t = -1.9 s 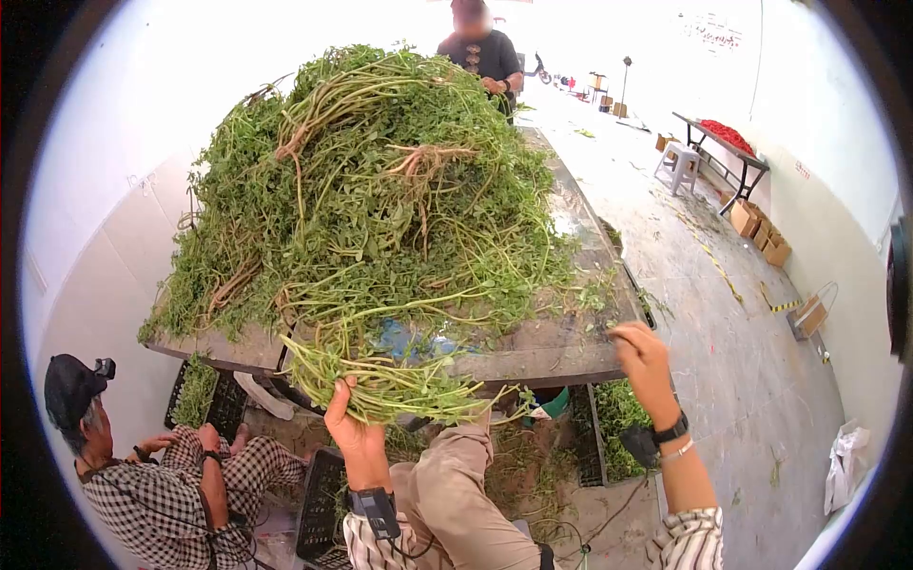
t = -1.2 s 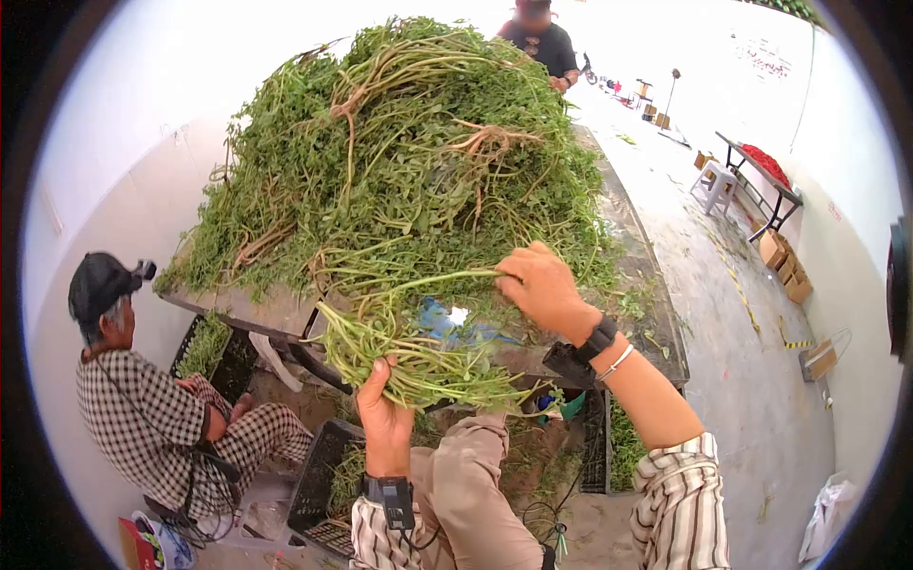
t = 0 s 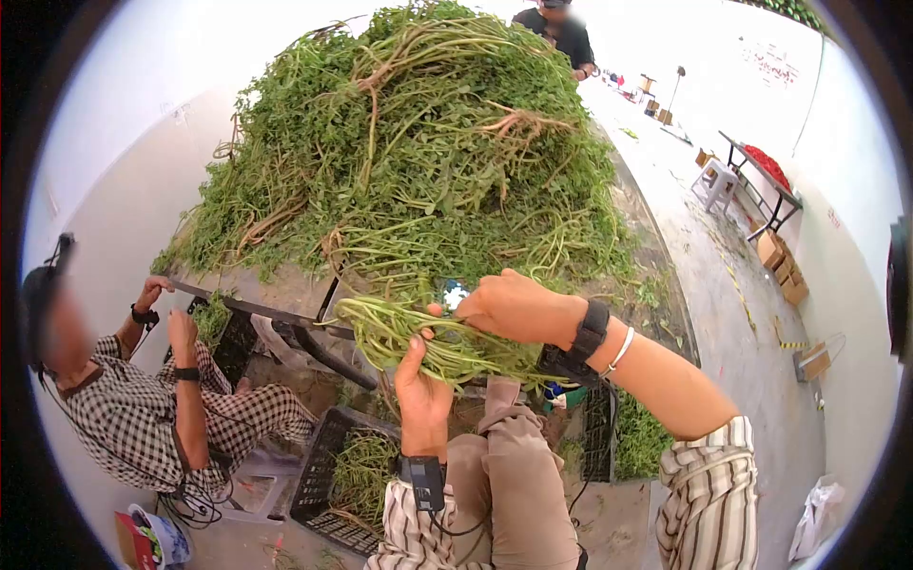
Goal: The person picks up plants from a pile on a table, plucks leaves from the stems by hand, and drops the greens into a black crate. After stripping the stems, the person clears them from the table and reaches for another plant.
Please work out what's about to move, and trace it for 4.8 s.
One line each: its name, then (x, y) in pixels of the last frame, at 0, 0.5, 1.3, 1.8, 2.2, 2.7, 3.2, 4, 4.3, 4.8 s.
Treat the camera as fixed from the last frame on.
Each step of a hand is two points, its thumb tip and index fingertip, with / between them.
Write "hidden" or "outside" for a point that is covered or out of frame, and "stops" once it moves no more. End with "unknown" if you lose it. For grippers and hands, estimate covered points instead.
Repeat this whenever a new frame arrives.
left hand: (415, 337)/(422, 323) (403, 342)/(410, 328) (397, 363)/(398, 327) (419, 363)/(399, 323) (417, 361)/(399, 322) (421, 358)/(414, 316) (413, 360)/(396, 311) (422, 346)/(413, 307) (419, 348)/(411, 318) (420, 336)/(399, 299)
right hand: (474, 320)/(479, 321) (545, 302)/(531, 291) (506, 308)/(495, 302) (518, 288)/(507, 285) (537, 272)/(518, 265) (522, 331)/(508, 316) (542, 276)/(534, 267) (558, 256)/(560, 259) (568, 295)/(564, 289) (540, 331)/(533, 323)

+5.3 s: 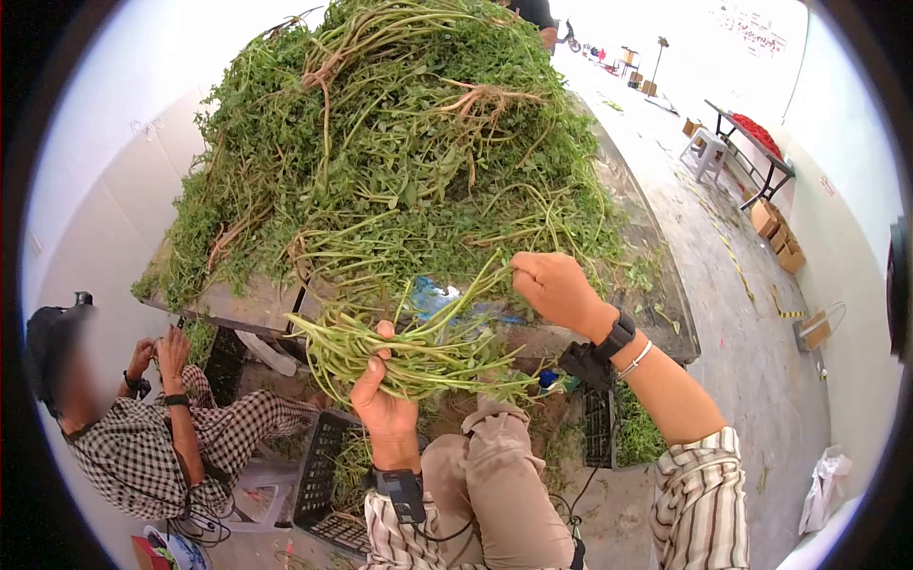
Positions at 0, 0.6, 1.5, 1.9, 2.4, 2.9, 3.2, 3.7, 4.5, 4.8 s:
bundle of long green stems: (402, 356) (386, 356) (352, 402) (350, 431) (370, 436) (348, 431) (323, 434) (305, 432) (279, 442) (310, 451)
handful of plucked leafy tips: hidden (577, 256) (672, 453) (664, 464) (673, 454) (576, 413) (481, 404) (448, 414) (472, 367) (569, 346)
left hand: (375, 360)/(358, 322) (335, 360)/(338, 346) (292, 409)/(300, 395) (271, 440)/(277, 426) (284, 444)/(289, 432) (274, 447)/(277, 433) (259, 446)/(258, 431) (245, 446)/(245, 433) (234, 458)/(237, 449) (311, 475)/(286, 457)
right hand: (520, 277)/(528, 281) (619, 227)/(607, 230) (696, 451)/(693, 448) (684, 458)/(680, 456) (698, 437)/(692, 443) (579, 398)/(568, 383) (496, 414)/(484, 399) (458, 427)/(450, 411) (486, 343)/(480, 332) (585, 328)/(582, 307)

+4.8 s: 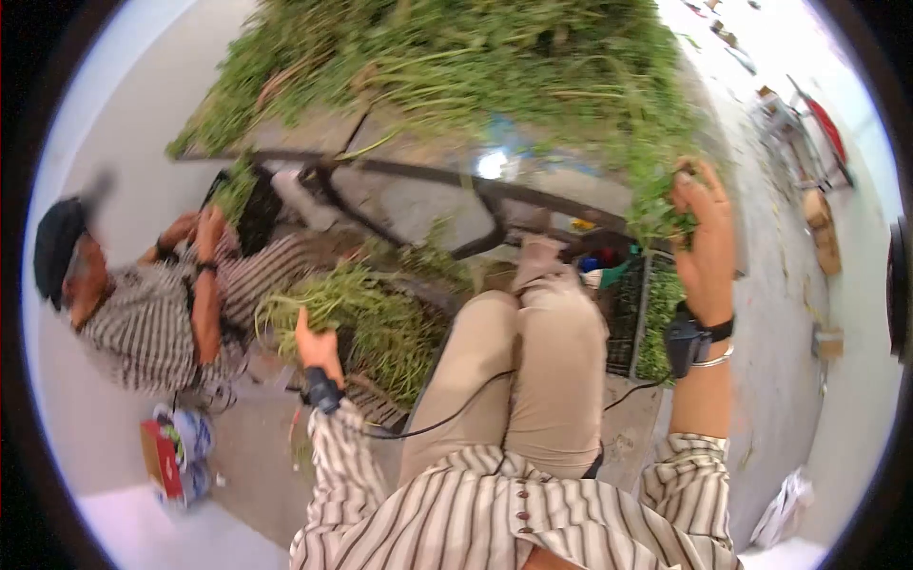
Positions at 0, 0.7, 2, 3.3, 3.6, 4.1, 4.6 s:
bundle of long green stems: (335, 302) (452, 332) stops
handful of plucked leafy tips: (659, 202) (699, 320) (641, 352) hidden hidden hidden hidden
left hand: (333, 327)/(309, 307) (646, 246)/(644, 224) (652, 332)/(648, 330) (697, 260)/(720, 230) (696, 258)/(720, 229) stops
right hand: (680, 186)/(676, 168) (718, 305)/(717, 297) (649, 342)/(651, 335) (689, 368)/(688, 366) (678, 369)/(678, 367) (682, 365)/(680, 369) (684, 363)/(678, 365)

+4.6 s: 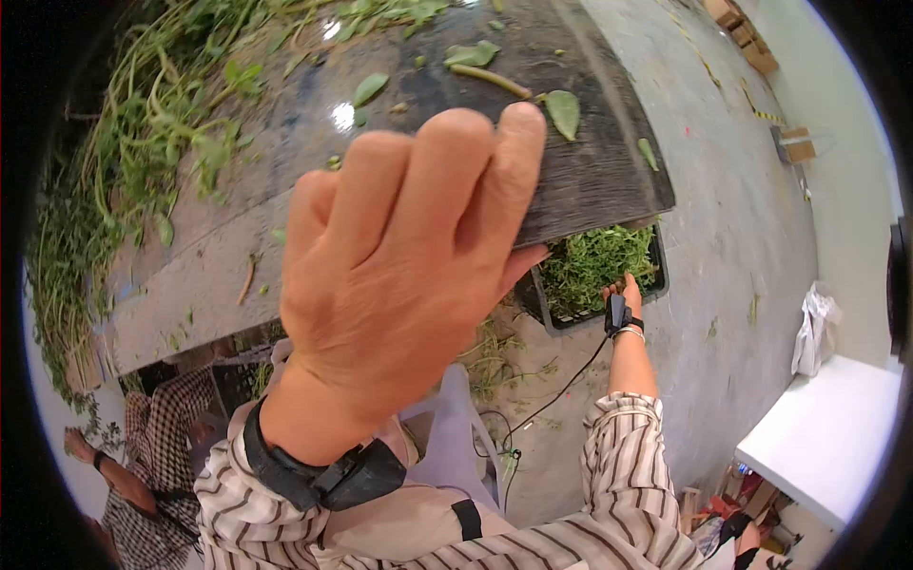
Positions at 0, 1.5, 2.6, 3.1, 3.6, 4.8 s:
short forked green sprig: hidden hidden (641, 372) (516, 430) (516, 431) (509, 422)
left hand: (483, 257)/(530, 128) (507, 250)/(529, 124) (576, 463)/(579, 408) (524, 422)/(522, 405) (528, 426)/(514, 407) (504, 412)/(496, 411)
right hand: (628, 276)/(621, 279) (585, 251)/(584, 242) (660, 347)/(638, 332) (526, 424)/(521, 400) (527, 434)/(523, 420) (525, 434)/(521, 423)

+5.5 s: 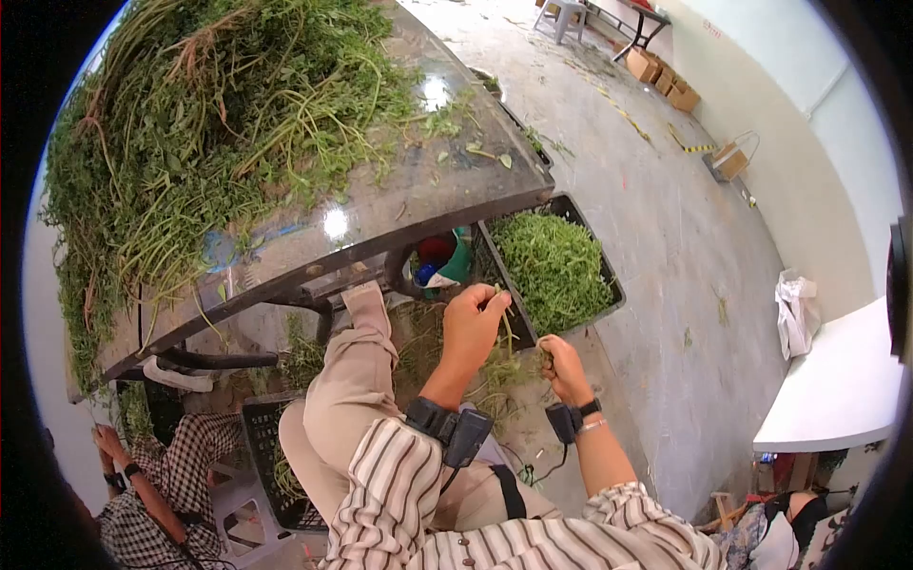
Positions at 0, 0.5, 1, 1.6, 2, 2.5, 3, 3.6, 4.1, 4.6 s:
short forked green sprig: (506, 322) (515, 336) (510, 328) (507, 329) (516, 327) (498, 315) (514, 301) (209, 414) hidden hidden
left hand: (506, 294)/(501, 304) (506, 295)/(510, 309) (502, 296)/(503, 305) (495, 290)/(497, 303) (505, 299)/(506, 308) (484, 282)/(490, 290) (492, 284)/(495, 287) (191, 426)/(191, 421) (211, 462)/(193, 445) (120, 319)/(128, 312)
right hand: (544, 342)/(539, 345) (523, 351)/(510, 346) (536, 347)/(531, 348) (523, 365)/(515, 365) (531, 350)/(525, 350) (571, 302)/(565, 299) (545, 343)/(537, 338) (540, 356)/(530, 353) (523, 358)/(514, 356) (540, 371)/(532, 370)

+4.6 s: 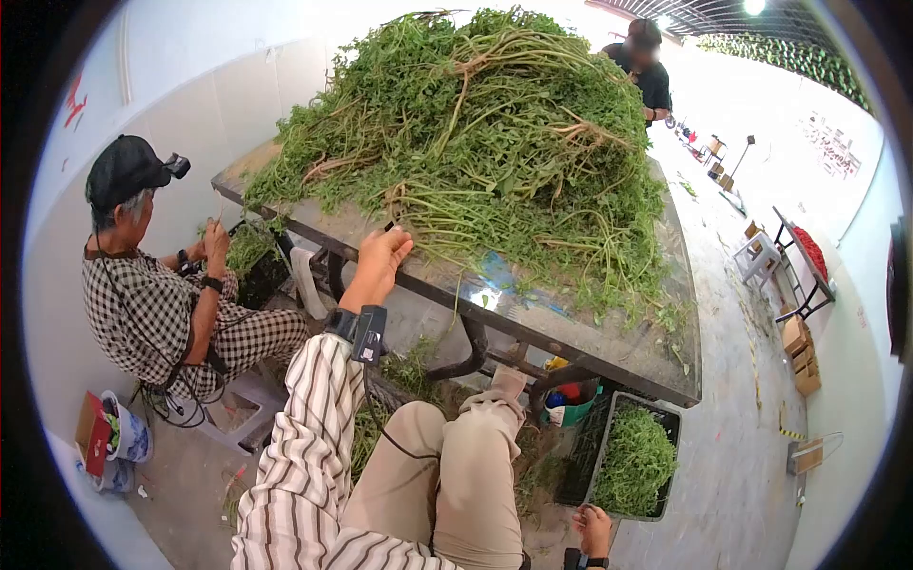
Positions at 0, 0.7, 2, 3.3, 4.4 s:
long curved stem with leafy tips: hidden hidden (610, 247) (598, 323) (601, 332)
left hand: (397, 226)/(400, 228) (402, 206)/(397, 200) (573, 331)/(573, 307) (620, 332)/(633, 334) (615, 338)/(628, 339)
right hand: (589, 509)/(583, 506) (587, 506)/(580, 505) (606, 267)/(629, 246) (621, 374)/(625, 352) (616, 393)/(616, 388)

